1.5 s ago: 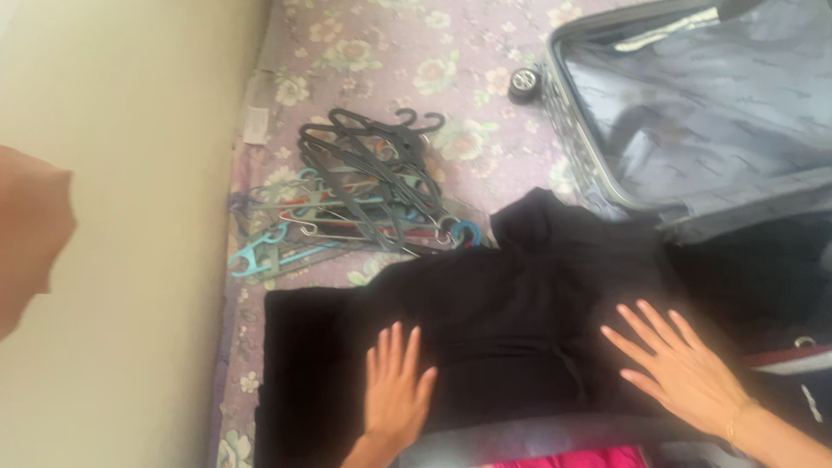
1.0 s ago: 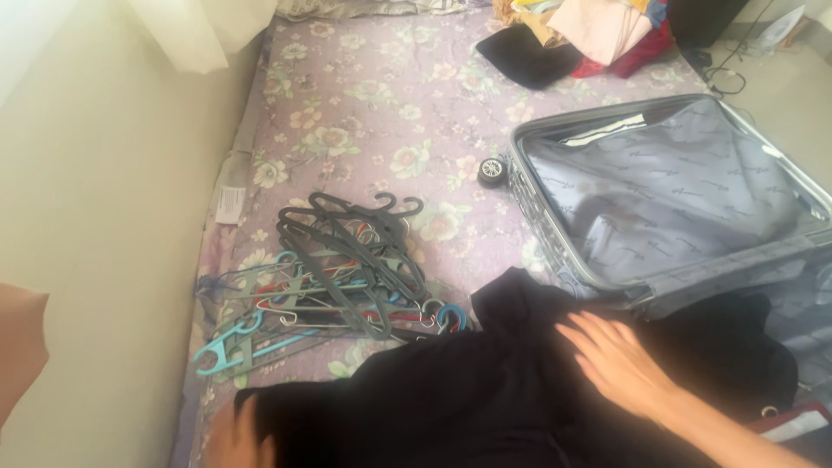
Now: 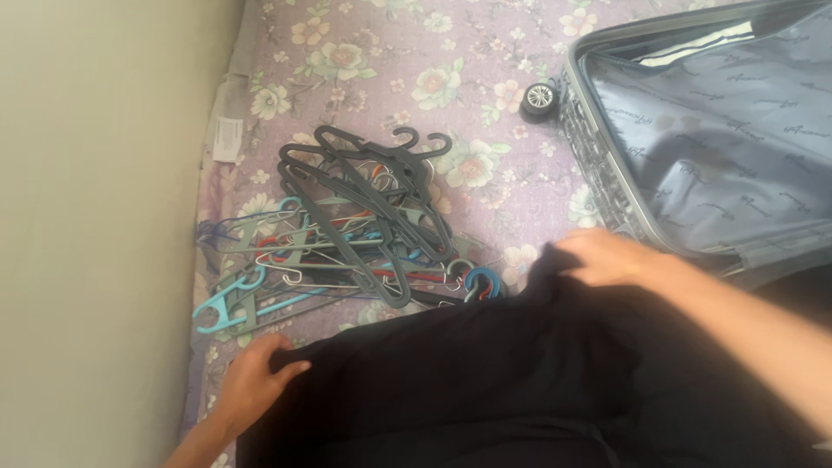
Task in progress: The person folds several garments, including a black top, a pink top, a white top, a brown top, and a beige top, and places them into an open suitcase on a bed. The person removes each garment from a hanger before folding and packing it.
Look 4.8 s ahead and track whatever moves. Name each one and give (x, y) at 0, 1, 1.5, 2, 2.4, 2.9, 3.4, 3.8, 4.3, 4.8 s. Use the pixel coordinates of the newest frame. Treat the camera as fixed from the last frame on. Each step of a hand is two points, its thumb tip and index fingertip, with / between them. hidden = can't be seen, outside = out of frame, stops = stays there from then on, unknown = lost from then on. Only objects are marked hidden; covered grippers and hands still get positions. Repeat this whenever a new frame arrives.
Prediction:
black printed T-shirt: (520, 383) (561, 426) (579, 414) (626, 413) (635, 413) (585, 424) (543, 423) (536, 433) (590, 444) (600, 413)
left hand: (304, 365)/(285, 349) (583, 464)/(610, 426) (614, 466)/(624, 443) (607, 385)/(571, 361) (607, 391)/(578, 357) (531, 383)/(520, 352) (303, 450)/(240, 453) (311, 457)/(282, 454) outside/(500, 419) outside/(531, 407)
right hand: (567, 277)/(559, 257) outside/(681, 450) outside (680, 374)/(684, 339) (717, 323)/(727, 283) (642, 398)/(640, 344) outside/(366, 423) outside/(373, 423) (537, 435)/(501, 432) (577, 430)/(579, 375)

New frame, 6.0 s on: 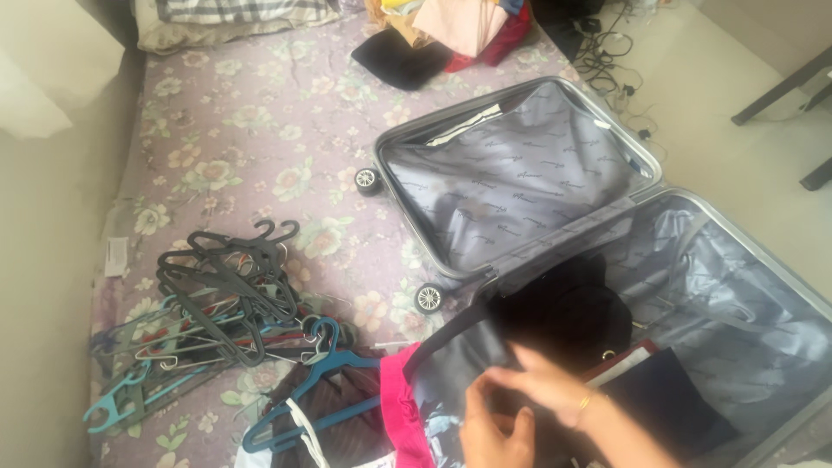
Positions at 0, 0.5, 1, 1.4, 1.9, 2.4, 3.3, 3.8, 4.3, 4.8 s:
black printed T-shirt: (487, 371) (500, 391) (504, 386) (539, 384) (629, 363) (634, 434) (756, 415) (617, 340) (576, 332) (577, 326)
left hand: (524, 411)/(485, 372) (459, 399)/(425, 403) (468, 411)/(462, 401) (481, 378)/(513, 387) (484, 380)/(502, 384) (461, 370)/(498, 373) (651, 377)/(721, 372) (624, 387)/(591, 352) (550, 344)/(514, 308) (580, 302)/(544, 267)
right hand: (492, 373)/(486, 349) (540, 373)/(557, 331) (488, 427)/(488, 378) (512, 417)/(523, 339) (733, 383)/(700, 318) (780, 449)/(733, 432) outside (704, 309)/(666, 269) (620, 315)/(620, 269) (593, 316)/(564, 264)

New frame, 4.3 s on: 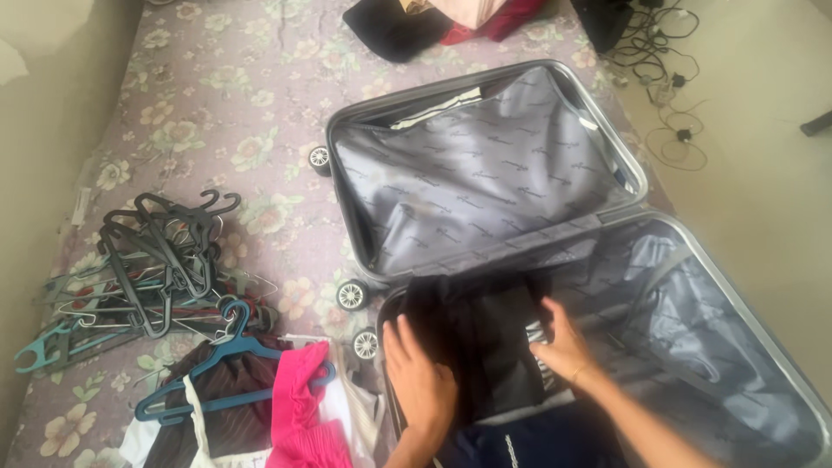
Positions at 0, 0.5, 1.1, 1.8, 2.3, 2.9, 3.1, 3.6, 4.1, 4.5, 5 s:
black printed T-shirt: (481, 351) (482, 344) (483, 357) (492, 350) (490, 359) (507, 357) stops
pink top: (303, 416) (303, 416) (303, 416) (303, 416) (303, 416) (303, 416) (303, 416) outside outside outside outside
dark blue plastic hanger: (238, 346) (238, 346) (238, 346) (238, 346) (238, 346) (238, 346) (238, 346) (238, 346) (221, 395) (218, 388) (156, 411)
white camisole top: (221, 455) (221, 455) (221, 455) (221, 455) (221, 455) (221, 455) (221, 455) (221, 455) outside outside outside
left hand: (436, 362)/(401, 319) (482, 323)/(454, 279) (433, 329)/(421, 305) (442, 413)/(459, 314) (447, 363)/(448, 330) outside/(230, 451) outside/(271, 459) (272, 437)/(276, 424) (199, 419)/(173, 376) (196, 413)/(197, 405) (143, 430)/(143, 411)
right hand: (531, 343)/(546, 292) (495, 340)/(477, 279) (493, 333)/(469, 289) (547, 379)/(482, 321) (546, 375)/(492, 326) (420, 435)/(386, 388) (360, 405)/(329, 368) (319, 361)/(326, 332) (284, 405)/(286, 396) (311, 406)/(313, 392) (396, 429)/(400, 429)

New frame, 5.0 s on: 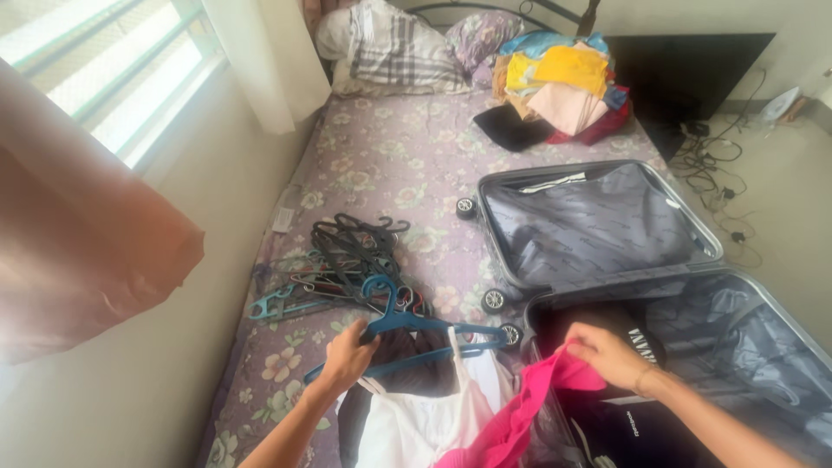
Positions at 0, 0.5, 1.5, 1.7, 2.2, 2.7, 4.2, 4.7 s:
pink top: (520, 416) (523, 351) (453, 271) (401, 294) (430, 313) (448, 306) (480, 327) (497, 318)
dark blue plastic hanger: (397, 320) outside stops
white camisole top: (419, 426) outside stops
left hand: (377, 337)/(369, 329) (486, 393)/(493, 373) (429, 225)/(397, 236) (380, 272)/(347, 283) (373, 433)/(357, 400) (298, 356)/(333, 321) (463, 375)/(478, 352) (457, 401)/(484, 394)
right hand: (567, 349)/(568, 352) (568, 229)/(570, 224) (545, 185)/(520, 191) (479, 240)/(463, 237) (498, 233)/(467, 220) (549, 236)/(521, 237) (554, 285)/(486, 248) (560, 277)/(521, 266)

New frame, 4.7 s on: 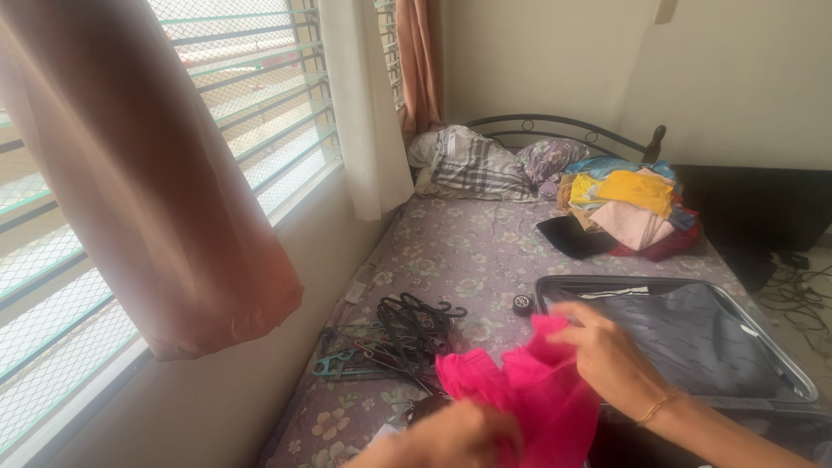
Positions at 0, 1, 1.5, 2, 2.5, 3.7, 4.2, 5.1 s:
pink top: (533, 396) (496, 415) (524, 448) (501, 405) (536, 408) (516, 418) (495, 394) (502, 431)
left hand: (483, 443)/(508, 442) (445, 364)/(461, 378) (480, 455)/(467, 460) (445, 345)/(460, 352) (513, 449)/(535, 432) (479, 379)/(483, 380) (436, 379)/(442, 381) (441, 399)/(458, 394)
right hand: (582, 345)/(548, 331) (570, 376)/(539, 369) (579, 412)/(565, 403) (592, 423)/(552, 371) (578, 401)/(542, 335) (619, 369)/(591, 333) (556, 366)/(563, 348) (593, 402)/(583, 390)

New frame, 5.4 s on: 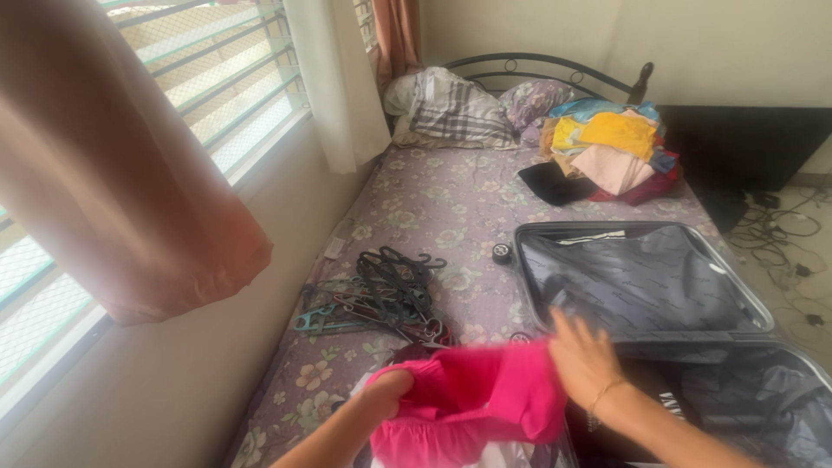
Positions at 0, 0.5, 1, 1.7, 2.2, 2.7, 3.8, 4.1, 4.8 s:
pink top: (468, 400) (467, 401) (472, 404) (499, 444) (477, 414) (469, 411) (492, 439) (481, 422) (458, 432)
left hand: (420, 380)/(435, 376) (421, 380)/(428, 380) (409, 374)/(422, 361) outside/(422, 451) (432, 439)/(410, 425) (431, 424)/(419, 367) outside (422, 436)/(426, 430) (413, 419)/(415, 407)
right hand: (564, 362)/(557, 352) (534, 354)/(535, 358) (547, 376)/(558, 367) (565, 399)/(563, 394) (548, 379)/(556, 378) (548, 384)/(548, 380) (521, 379)/(527, 377) (535, 365)/(539, 360) (522, 400)/(536, 401)

